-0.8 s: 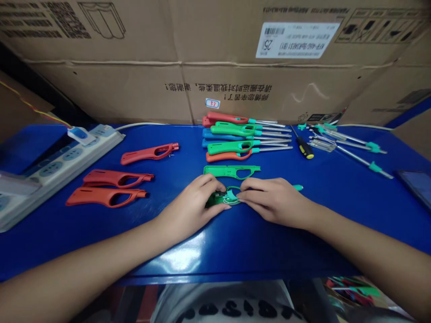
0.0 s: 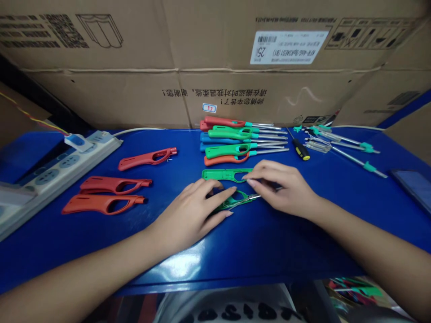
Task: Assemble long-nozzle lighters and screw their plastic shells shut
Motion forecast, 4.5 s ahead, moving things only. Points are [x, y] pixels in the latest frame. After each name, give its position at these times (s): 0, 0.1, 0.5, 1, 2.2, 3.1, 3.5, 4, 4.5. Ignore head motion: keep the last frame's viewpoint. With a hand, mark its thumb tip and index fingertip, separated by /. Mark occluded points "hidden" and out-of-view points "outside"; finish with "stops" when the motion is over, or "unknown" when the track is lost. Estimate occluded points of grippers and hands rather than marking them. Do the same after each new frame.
small clear gas tank: hidden hidden [315, 144] [322, 138] [235, 194] [227, 191] [228, 193] stops
left hand: [229, 214]/[237, 192] [226, 212]/[237, 193] [219, 209]/[235, 198] [227, 212]/[231, 197] [232, 205]/[240, 199] [226, 201]/[225, 193] [228, 203]/[226, 196] stops
right hand: [252, 182]/[244, 182] [265, 163]/[258, 163] [322, 147]/[320, 144] [318, 146]/[321, 143] [243, 197]/[239, 188] [243, 194]/[240, 194] [244, 191]/[237, 192] [245, 191]/[237, 192] [244, 194]/[238, 195]

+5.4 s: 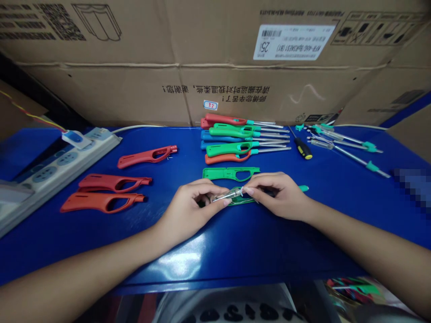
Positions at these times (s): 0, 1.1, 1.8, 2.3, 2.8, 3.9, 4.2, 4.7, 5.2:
green lighter body with metal nozzle: [236, 200] [236, 200] [236, 200] [236, 200] [236, 200] [229, 199] [225, 200] stops
small clear gas tank: [229, 195] [229, 195] [231, 195] [231, 198] [220, 196] [220, 199] [219, 200] stops
left hand: [230, 201]/[232, 196] [231, 202]/[231, 197] [231, 203]/[230, 197] [233, 204]/[232, 200] [222, 203]/[224, 195] [219, 205]/[224, 206] [218, 205]/[223, 206] [219, 207]/[220, 205] [217, 203]/[217, 206]
right hand: [245, 191]/[243, 196] [244, 190]/[244, 195] [244, 190]/[247, 194] [244, 192]/[246, 198] [246, 181]/[242, 184] [247, 209]/[230, 202] [246, 212]/[227, 205] stops

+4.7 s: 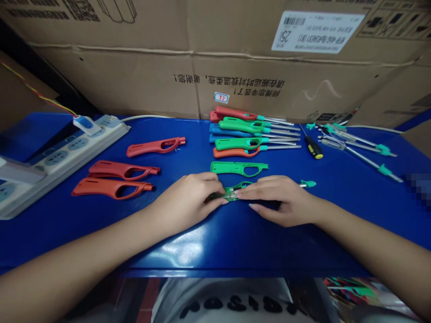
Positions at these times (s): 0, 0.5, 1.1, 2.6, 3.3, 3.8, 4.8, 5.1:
green lighter body with metal nozzle: [236, 193] [236, 193] [236, 193] [236, 192] [244, 189] stops
green lighter shell cover: [238, 167] [238, 167] [238, 167] [238, 167] [238, 167] [238, 167] [244, 164] [244, 179]
left hand: [226, 201]/[226, 198] [224, 196]/[224, 199] [225, 197]/[224, 197] [225, 197]/[226, 200] [229, 204]/[247, 199] [228, 203]/[246, 198] [227, 193]/[240, 178] [223, 187]/[236, 171]
right hand: [254, 207]/[235, 200] [254, 206]/[236, 199] [254, 208]/[237, 201] [255, 210]/[240, 199] [265, 195]/[259, 194] [262, 195]/[259, 197] [262, 170]/[265, 168] [259, 178]/[257, 174]

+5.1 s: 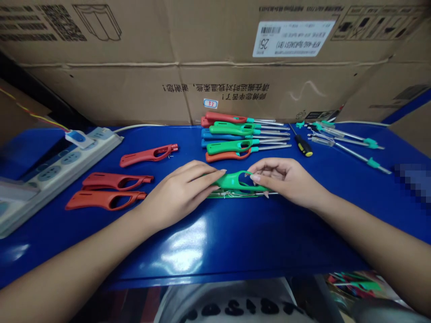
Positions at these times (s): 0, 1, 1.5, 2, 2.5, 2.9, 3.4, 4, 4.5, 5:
green lighter shell cover: [236, 182] [222, 174] [221, 179] [221, 182] [221, 183] [221, 183] [221, 183] [222, 190] stops
left hand: [215, 191]/[227, 175] [215, 185]/[213, 173] [215, 189]/[213, 179] [218, 192]/[216, 182] [217, 193]/[216, 183] [217, 193]/[215, 182] [216, 194]/[215, 182] [219, 202]/[214, 192] [215, 202]/[212, 190] [214, 204]/[213, 196]
right hand: [248, 180]/[248, 176] [248, 192]/[244, 154] [248, 194]/[245, 197] [251, 195]/[244, 195] [252, 200]/[244, 196] [250, 201]/[242, 197] [252, 197]/[241, 191] [251, 187]/[246, 181] stops

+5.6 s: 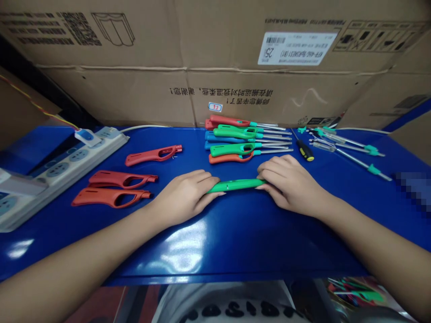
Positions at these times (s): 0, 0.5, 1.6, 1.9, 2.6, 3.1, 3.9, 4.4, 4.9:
green lighter body with metal nozzle: [237, 187] [235, 185] [235, 184] [228, 173] [239, 184] [236, 190] [233, 193] [238, 191] [238, 187]
green lighter shell cover: [232, 184] [228, 184] [228, 183] [222, 173] [232, 182] [227, 189] [225, 194] [231, 191] [232, 185]
teal nozzle collar: hidden [304, 163] [285, 160] [283, 160] [262, 180] [257, 187] [257, 191] [258, 187] [264, 182]
left hand: [223, 195]/[221, 188] [228, 185]/[216, 203] [223, 193]/[230, 185] [215, 183]/[219, 174] [223, 193]/[229, 184] [224, 198]/[229, 190] [226, 200]/[232, 196] [224, 203]/[230, 190] [216, 194]/[218, 180]
right hand: [259, 184]/[261, 185] [252, 191]/[244, 170] [256, 188]/[252, 170] [278, 166]/[277, 158] [263, 185]/[256, 179] [259, 189]/[255, 185] [260, 192]/[253, 191] [256, 191]/[252, 191] [280, 159]/[284, 156]

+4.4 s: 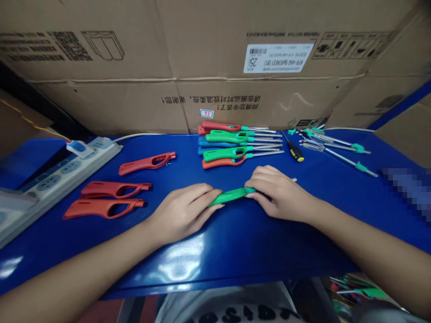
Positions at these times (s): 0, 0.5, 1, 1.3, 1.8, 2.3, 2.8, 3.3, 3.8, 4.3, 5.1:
black and yellow screwdriver: [293, 149] [288, 156] [323, 131] [228, 161] [170, 166] [175, 157] [188, 151] [242, 161] [247, 160] [245, 162] [236, 189]
red lighter shell half: [146, 163] [146, 163] [146, 163] [146, 163] [146, 162] [142, 159] [138, 160] [132, 162] stops
tiny metal screw: hidden hidden hidden hidden hidden hidden [163, 163] [216, 179] [206, 182] [206, 185] [222, 216]
left hand: [218, 207]/[223, 194] [211, 198]/[212, 185] [210, 202]/[217, 191] [179, 178]/[176, 172] [143, 167]/[150, 161] [140, 160]/[149, 145] [164, 160]/[170, 151] [198, 192]/[215, 185] [204, 184]/[207, 185] [209, 190]/[211, 189] [230, 221]/[228, 221]
right hand: [249, 194]/[246, 194] [272, 161]/[275, 158] [305, 132]/[305, 130] [233, 166]/[228, 155] [182, 170]/[178, 165] [185, 163]/[182, 157] [203, 146]/[203, 147] [254, 144]/[255, 155] [264, 141]/[256, 152] [264, 142]/[253, 154] [235, 203]/[248, 156]

